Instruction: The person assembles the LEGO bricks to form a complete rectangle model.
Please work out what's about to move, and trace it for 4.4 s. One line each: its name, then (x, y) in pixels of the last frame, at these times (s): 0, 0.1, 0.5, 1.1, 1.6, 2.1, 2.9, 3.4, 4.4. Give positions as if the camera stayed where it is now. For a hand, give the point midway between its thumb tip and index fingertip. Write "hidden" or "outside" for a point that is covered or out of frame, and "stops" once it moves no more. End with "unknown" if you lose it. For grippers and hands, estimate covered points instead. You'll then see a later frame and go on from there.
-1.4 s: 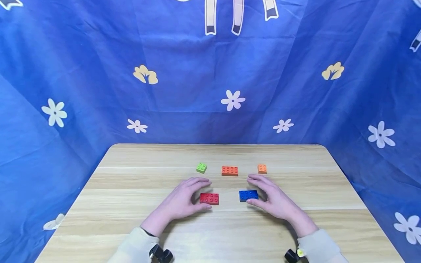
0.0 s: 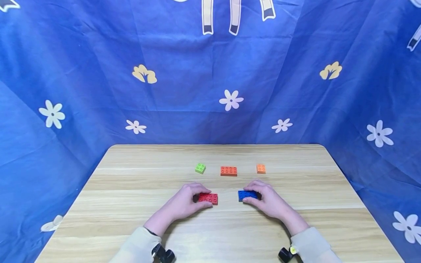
red long LEGO brick: (208, 199) (208, 199) (209, 198) (212, 196) (214, 196) (216, 195) (220, 195) stops
blue long LEGO brick: (248, 195) (248, 195) (247, 195) (246, 194) (244, 194) (241, 194) stops
left hand: (201, 200) (201, 200) (202, 199) (204, 197) (206, 197) (209, 196) (212, 196) stops
right hand: (232, 196) (232, 196) (231, 196) (230, 194) (228, 194) (226, 194) (224, 194) (224, 194) (223, 182)

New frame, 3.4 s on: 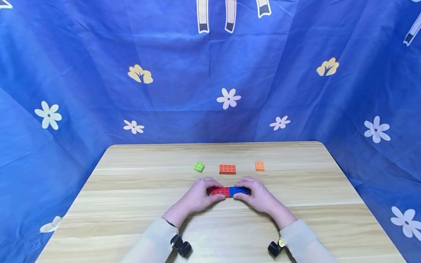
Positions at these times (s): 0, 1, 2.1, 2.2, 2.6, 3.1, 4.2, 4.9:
orange long LEGO brick: (228, 169) (228, 169) (228, 169) (228, 169) (227, 169) (229, 168) (231, 172) (230, 180)
right hand: (222, 192) (221, 180) (218, 169) (217, 169) (217, 169) (219, 169) (222, 173) (221, 181)

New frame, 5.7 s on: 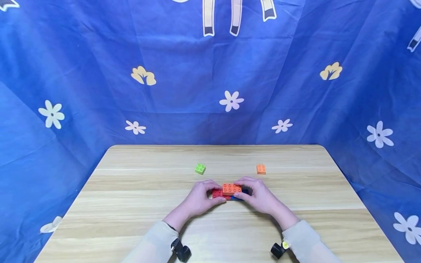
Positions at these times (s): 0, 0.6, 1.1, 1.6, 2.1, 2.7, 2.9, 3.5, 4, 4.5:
right hand: (223, 190) (222, 192) (221, 194) (221, 195) (222, 192) (222, 193) (221, 194) (222, 194) (224, 193) (233, 186)

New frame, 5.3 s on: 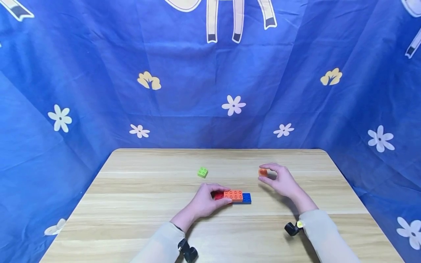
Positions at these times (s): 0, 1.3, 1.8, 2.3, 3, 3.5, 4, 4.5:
small light orange square LEGO brick: (262, 172) (263, 173) (259, 174) (254, 179) (250, 188) (248, 193) stops
right hand: (249, 173) (251, 174) (247, 175) (242, 180) (237, 190) (234, 194) stops

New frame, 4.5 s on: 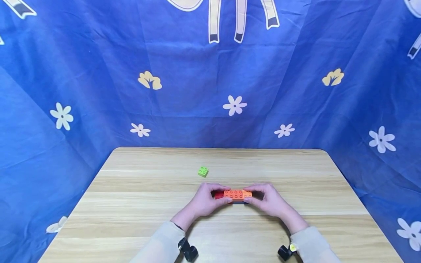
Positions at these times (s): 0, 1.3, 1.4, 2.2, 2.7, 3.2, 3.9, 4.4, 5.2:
left hand: (221, 196) (221, 197) (220, 196) (208, 178) (198, 170) (194, 169) (194, 171) (194, 170) (199, 175)

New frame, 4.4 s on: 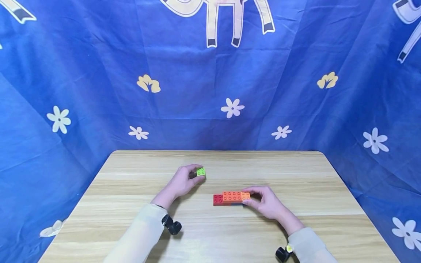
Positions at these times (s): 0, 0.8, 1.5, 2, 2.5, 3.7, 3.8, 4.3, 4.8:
small green square LEGO brick: (201, 172) (205, 177) (210, 183) (216, 189) (218, 194) stops
left hand: (192, 173) (197, 178) (203, 184) (208, 191) (210, 196) stops

